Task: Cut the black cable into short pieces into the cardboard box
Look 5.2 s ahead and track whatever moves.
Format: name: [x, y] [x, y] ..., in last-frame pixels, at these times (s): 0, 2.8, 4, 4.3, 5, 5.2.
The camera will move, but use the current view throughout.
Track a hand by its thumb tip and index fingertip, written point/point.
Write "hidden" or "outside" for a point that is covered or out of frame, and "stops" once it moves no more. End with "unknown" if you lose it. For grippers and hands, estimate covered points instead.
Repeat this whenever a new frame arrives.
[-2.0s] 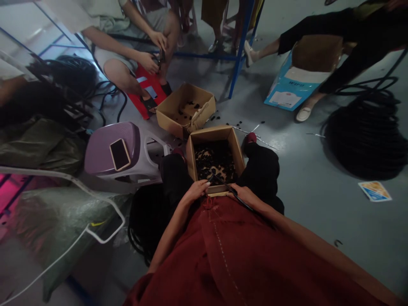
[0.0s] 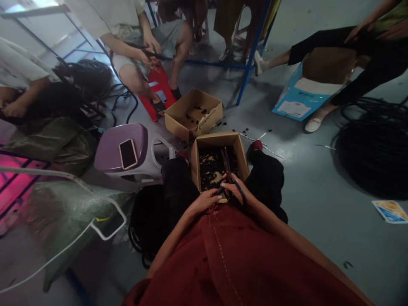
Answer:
black-handled scissors: [229, 176] hidden [256, 171] [249, 179] [236, 196] [233, 195]
black corrugated cable: [221, 190] hidden [223, 186] [226, 188] [207, 179] [209, 179]

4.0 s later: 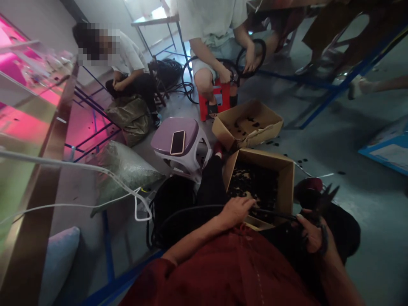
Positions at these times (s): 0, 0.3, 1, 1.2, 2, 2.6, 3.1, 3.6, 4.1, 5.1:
black-handled scissors: [321, 216] [305, 221] [276, 231] [273, 227] [274, 225] [272, 225] [272, 223] [271, 223] [270, 223] [283, 199]
black corrugated cable: [265, 212] [267, 215] [248, 196] [250, 197] [256, 201] [256, 202] [256, 203] [256, 205] [254, 202] [262, 207]
left hand: [247, 211]/[253, 202] [264, 222]/[268, 216] [246, 200]/[247, 195] [249, 201]/[249, 196] [255, 206]/[256, 202] [255, 206]/[255, 203] [255, 209]/[258, 204] [254, 209]/[256, 205] [253, 207]/[256, 201] [259, 215]/[261, 208]

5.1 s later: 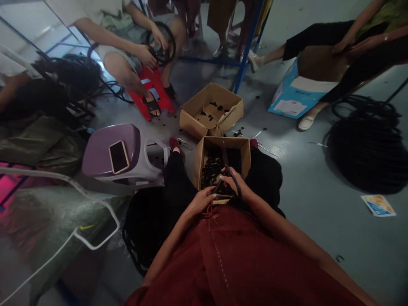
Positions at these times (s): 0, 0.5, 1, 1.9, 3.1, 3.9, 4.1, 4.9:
black-handled scissors: [228, 172] [232, 167] [232, 167] [230, 172] [230, 192] [230, 195] [230, 196] [233, 197]
black corrugated cable: [217, 186] [220, 185] [220, 184] [208, 174] [204, 179] [211, 186] [211, 186] [216, 186]
left hand: [216, 195]/[217, 187] [216, 192]/[219, 195] [217, 192]/[220, 190] [209, 182]/[209, 180] [203, 183]/[204, 177] [208, 190]/[210, 184] [207, 192]/[210, 186] [211, 192]/[214, 186]
right hand: [220, 177]/[223, 171] [224, 172]/[226, 167] [225, 172]/[226, 167] [227, 177]/[226, 177] [225, 199]/[225, 189] [225, 200]/[224, 192] [225, 201]/[224, 192] [229, 201]/[230, 200]

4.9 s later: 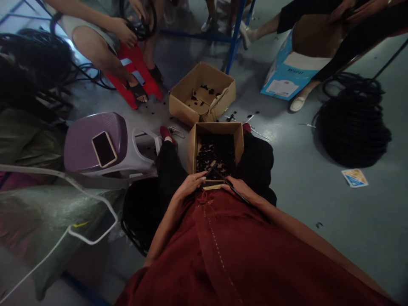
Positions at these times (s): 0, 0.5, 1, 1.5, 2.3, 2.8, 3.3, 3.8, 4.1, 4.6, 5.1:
black-handled scissors: [226, 181] [230, 182] [234, 181] [233, 185] [233, 180] [228, 184] [229, 184] [231, 185] [231, 185] [233, 185] [232, 163]
black corrugated cable: [209, 173] [213, 171] [215, 170] [215, 176] [202, 167] [207, 173] [213, 177] [215, 177] [216, 176] [217, 175] [219, 170]
left hand: [205, 178]/[207, 172] [210, 176]/[212, 171] [210, 176]/[215, 170] [210, 179]/[214, 175] [203, 172]/[202, 165] [206, 176]/[208, 171] [210, 180]/[212, 175] [213, 181]/[216, 178] [214, 181]/[217, 180] [215, 178]/[219, 177] [219, 177]/[223, 169]
right hand: [222, 186]/[224, 185] [226, 185]/[229, 185] [229, 186]/[232, 186] [229, 189]/[233, 190] [230, 186]/[231, 185] [227, 191]/[228, 189] [226, 191]/[226, 186] [228, 191]/[232, 190] [229, 192]/[234, 192] [230, 189]/[234, 191] [225, 171]/[227, 169]

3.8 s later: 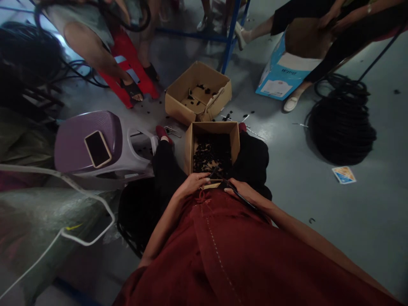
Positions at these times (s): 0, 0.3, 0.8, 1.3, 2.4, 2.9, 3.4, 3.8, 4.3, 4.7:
black-handled scissors: [228, 184] [228, 184] [230, 184] [228, 162] [294, 128] [264, 140] [242, 156] [233, 162] [228, 161] [234, 154]
black corrugated cable: [212, 176] [213, 175] [214, 174] [216, 168] [210, 145] [179, 150] [164, 189] [164, 189] [186, 156] [213, 175]
left hand: [210, 179]/[213, 177] [211, 179]/[214, 178] [212, 177]/[215, 176] [216, 176]/[220, 167] [154, 185]/[153, 178] [187, 171]/[188, 163] [183, 179]/[178, 169] [178, 165]/[179, 165] [183, 170]/[184, 159] [201, 191]/[207, 182]
right hand: [225, 190]/[229, 189] [226, 190]/[231, 190] [227, 188]/[231, 189] [222, 170]/[224, 168] [277, 126]/[282, 126] [249, 147]/[254, 141] [231, 163]/[234, 159] [225, 170]/[227, 166] [222, 165]/[222, 165] [226, 154]/[224, 155]

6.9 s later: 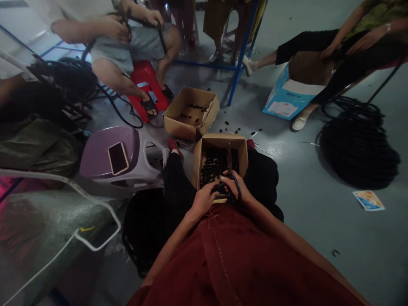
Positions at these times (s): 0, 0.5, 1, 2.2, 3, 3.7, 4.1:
black-handled scissors: [231, 172] [231, 181] [231, 195] stops
black corrugated cable: [218, 184] [202, 173] [206, 178] [213, 187] stops
left hand: [215, 193]/[218, 184] [197, 181]/[199, 176] [204, 185]/[205, 178] [212, 187]/[214, 192] [215, 191]/[216, 196] [217, 192]/[212, 200] [215, 191]/[211, 197]
right hand: [222, 177]/[224, 175] [228, 190]/[228, 184] [227, 201]/[226, 192] [232, 200]/[229, 196] [230, 200]/[228, 195] [233, 202]/[231, 200] [234, 202]/[232, 200]

